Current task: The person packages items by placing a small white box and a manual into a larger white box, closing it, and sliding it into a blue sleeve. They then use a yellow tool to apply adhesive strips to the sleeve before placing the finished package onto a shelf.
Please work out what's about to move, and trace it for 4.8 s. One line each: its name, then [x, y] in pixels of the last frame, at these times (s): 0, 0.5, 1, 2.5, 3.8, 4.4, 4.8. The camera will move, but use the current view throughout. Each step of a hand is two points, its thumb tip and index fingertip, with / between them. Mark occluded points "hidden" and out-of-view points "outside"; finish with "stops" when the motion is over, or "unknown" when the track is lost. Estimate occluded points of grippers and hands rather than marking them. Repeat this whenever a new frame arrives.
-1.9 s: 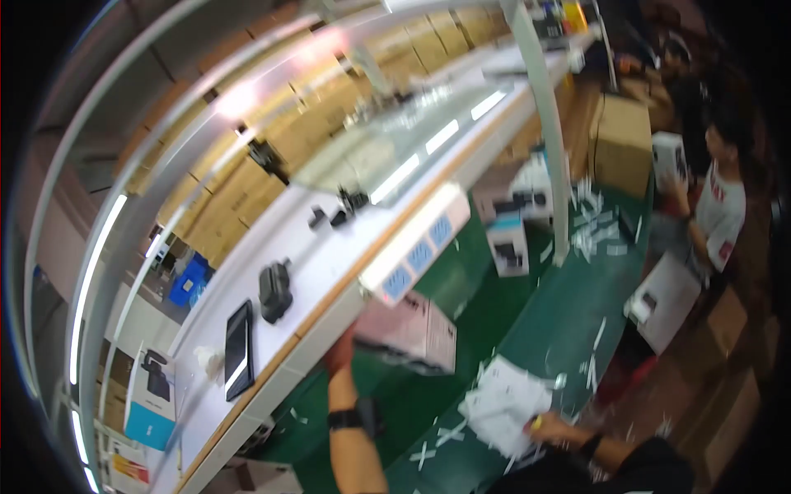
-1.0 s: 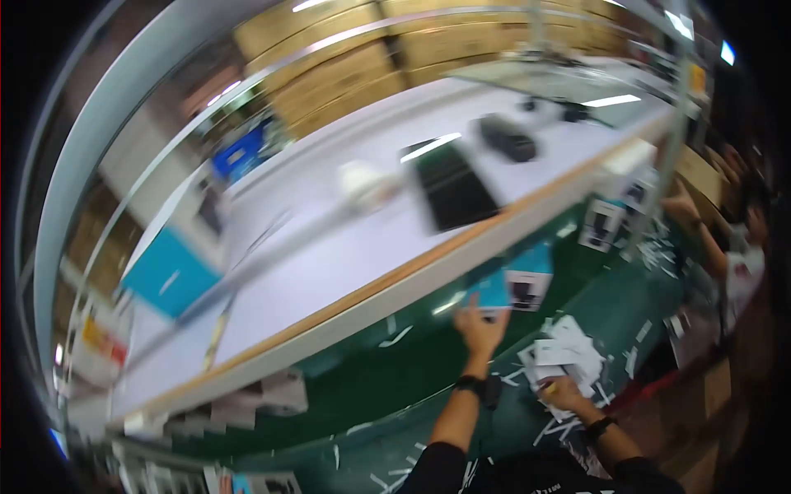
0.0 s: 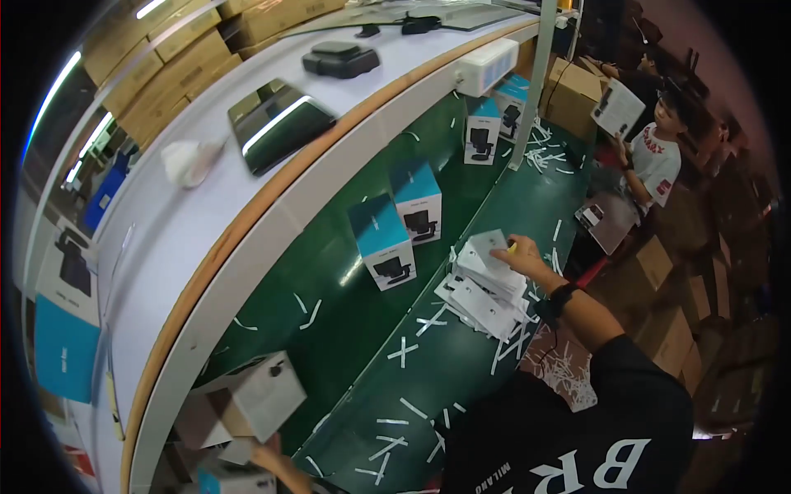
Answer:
yellow utility knife: [512, 248] [497, 256] [522, 281] [492, 314] [471, 312] [458, 340] [447, 360]
blue and white product box: [247, 401] [410, 362] [440, 364] [458, 352] [459, 352] [454, 355] [445, 369]
white folded manual: [484, 257] [479, 283] [490, 315] hidden hidden hidden hidden
left hand: [253, 440]/[251, 435] [405, 398]/[393, 401] [459, 389]/[433, 385] [496, 364]/[468, 340] [496, 364]/[468, 340] [491, 370]/[469, 349] [487, 380]/[479, 365]
right hand: [492, 258]/[501, 254] [491, 263]/[494, 268] [501, 284]/[506, 278] [493, 317]/[481, 305] [476, 316]/[472, 304] [534, 330]/[539, 316] [443, 364]/[444, 355]

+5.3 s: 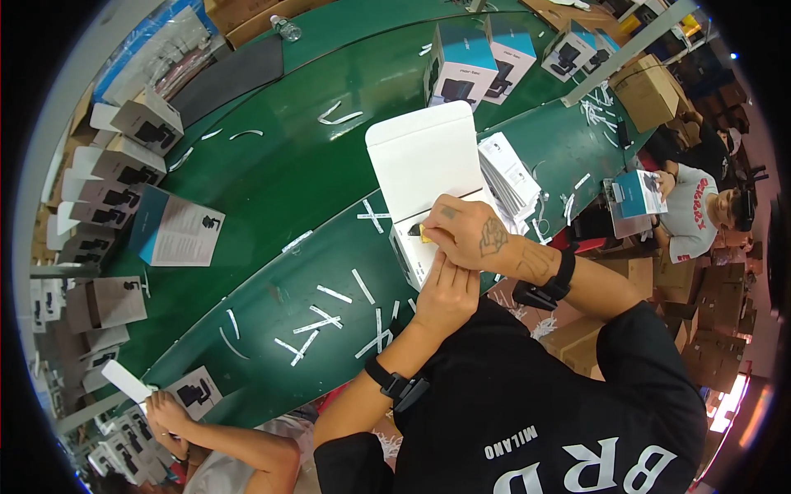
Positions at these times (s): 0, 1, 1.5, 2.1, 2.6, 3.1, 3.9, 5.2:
yellow utility knife: [424, 231] [434, 228] [520, 168] [592, 254] [537, 300] [527, 266] [522, 234] [513, 256]
blue and white product box: [426, 241] [428, 235] [477, 218] [491, 233] [487, 234] [486, 238] [466, 239] [479, 233]
left hand: [472, 280]/[470, 259] [474, 282]/[472, 258] [500, 262]/[476, 240] [491, 256]/[492, 233] [488, 262]/[494, 241] [484, 263]/[491, 244] [470, 264]/[472, 241] [444, 320]/[427, 290]
right hand: [430, 235]/[434, 229] [430, 228]/[427, 216] [515, 145]/[494, 137] [590, 231]/[560, 232] [534, 301]/[522, 307] [522, 255]/[506, 271] [508, 245]/[530, 241] [496, 262]/[504, 239]

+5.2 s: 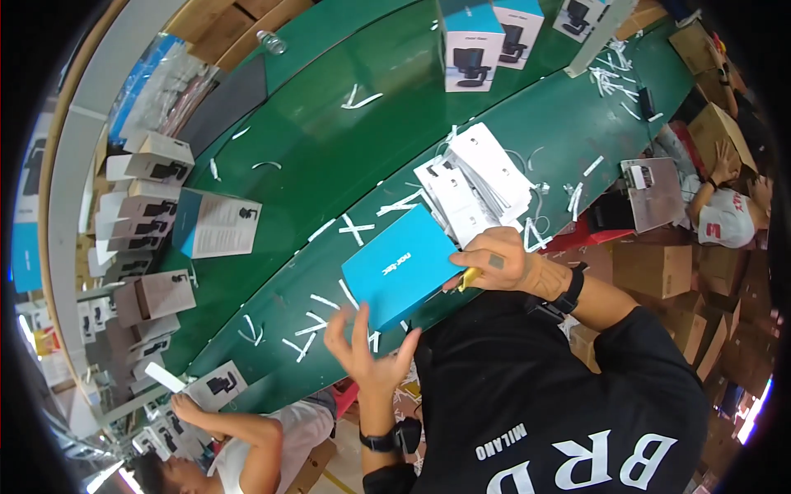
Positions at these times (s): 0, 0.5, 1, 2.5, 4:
yellow utility knife: [468, 277] [480, 288] [467, 300] [503, 259] [522, 110]
blue and white product box: [402, 266] [403, 266] [401, 270] [452, 56] [452, 56]
blue and white product box: hidden hidden hidden [136, 300] [411, 212]
left hand: [403, 339]/[377, 313] [417, 323]/[380, 285] [443, 302]/[415, 253] [350, 126]/[340, 94] [408, 297]/[405, 287]
right hand: [450, 283]/[454, 260] [463, 285]/[459, 269] [452, 301]/[448, 281] [497, 268]/[506, 263] [518, 110]/[526, 114]

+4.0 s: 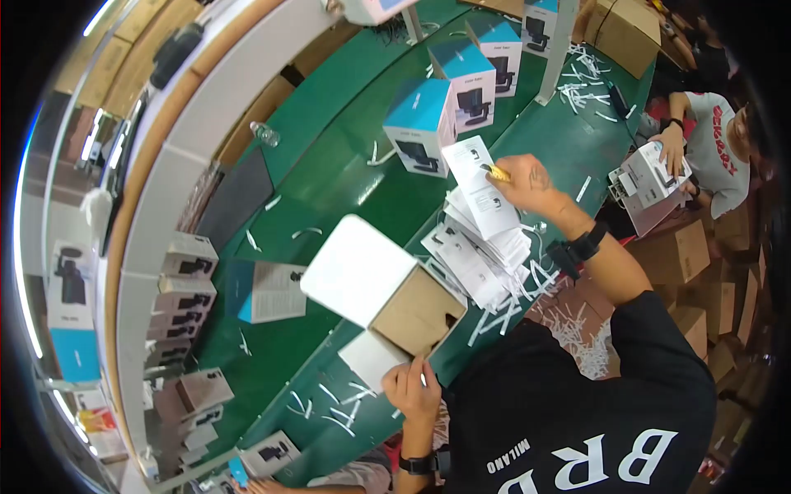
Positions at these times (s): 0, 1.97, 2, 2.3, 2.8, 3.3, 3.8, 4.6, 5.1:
yellow utility knife: [498, 174] [460, 284] [460, 280] [461, 271] [439, 275] [417, 304] [396, 330] [387, 340] [422, 334]
blue and white product box: [405, 315] [411, 318] [412, 316] [411, 314] [405, 314] [383, 337] [371, 354] [375, 347] [382, 352]
left hand: [425, 366]/[420, 360] [457, 337]/[409, 313] [457, 337]/[410, 313] [460, 337]/[414, 315] [459, 334]/[414, 316] [452, 347]/[416, 319] [452, 359]/[447, 336] [453, 358]/[452, 342] [461, 360]/[445, 334]
right hand: [494, 177]/[503, 177] [459, 300]/[451, 278] [459, 294]/[451, 273] [462, 278]/[454, 266] [437, 286]/[441, 271] [527, 332]/[528, 316] [402, 330]/[400, 325] [387, 347]/[380, 336] [424, 211]/[433, 189]

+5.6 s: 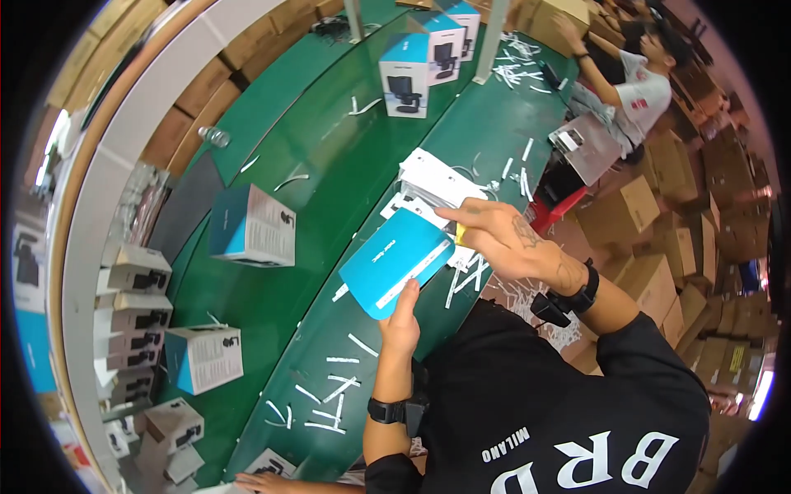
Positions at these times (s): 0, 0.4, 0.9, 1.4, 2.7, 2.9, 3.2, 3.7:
yellow utility knife: [460, 232] [471, 256] [465, 268] [440, 237] [454, 250] [454, 259] [453, 256] [436, 231]
left hand: [408, 281]/[405, 262] [418, 282]/[410, 262] [418, 279]/[411, 259] [419, 279]/[406, 259] [416, 301]/[374, 285] [427, 296]/[389, 268] [419, 281]/[370, 243] [408, 295]/[370, 237]
right hand: [458, 234]/[445, 219] [469, 265]/[467, 244] [450, 249]/[452, 239] [434, 246]/[442, 235] [450, 264]/[435, 244] [449, 266]/[432, 249] [441, 270]/[428, 251] [435, 260]/[399, 226]

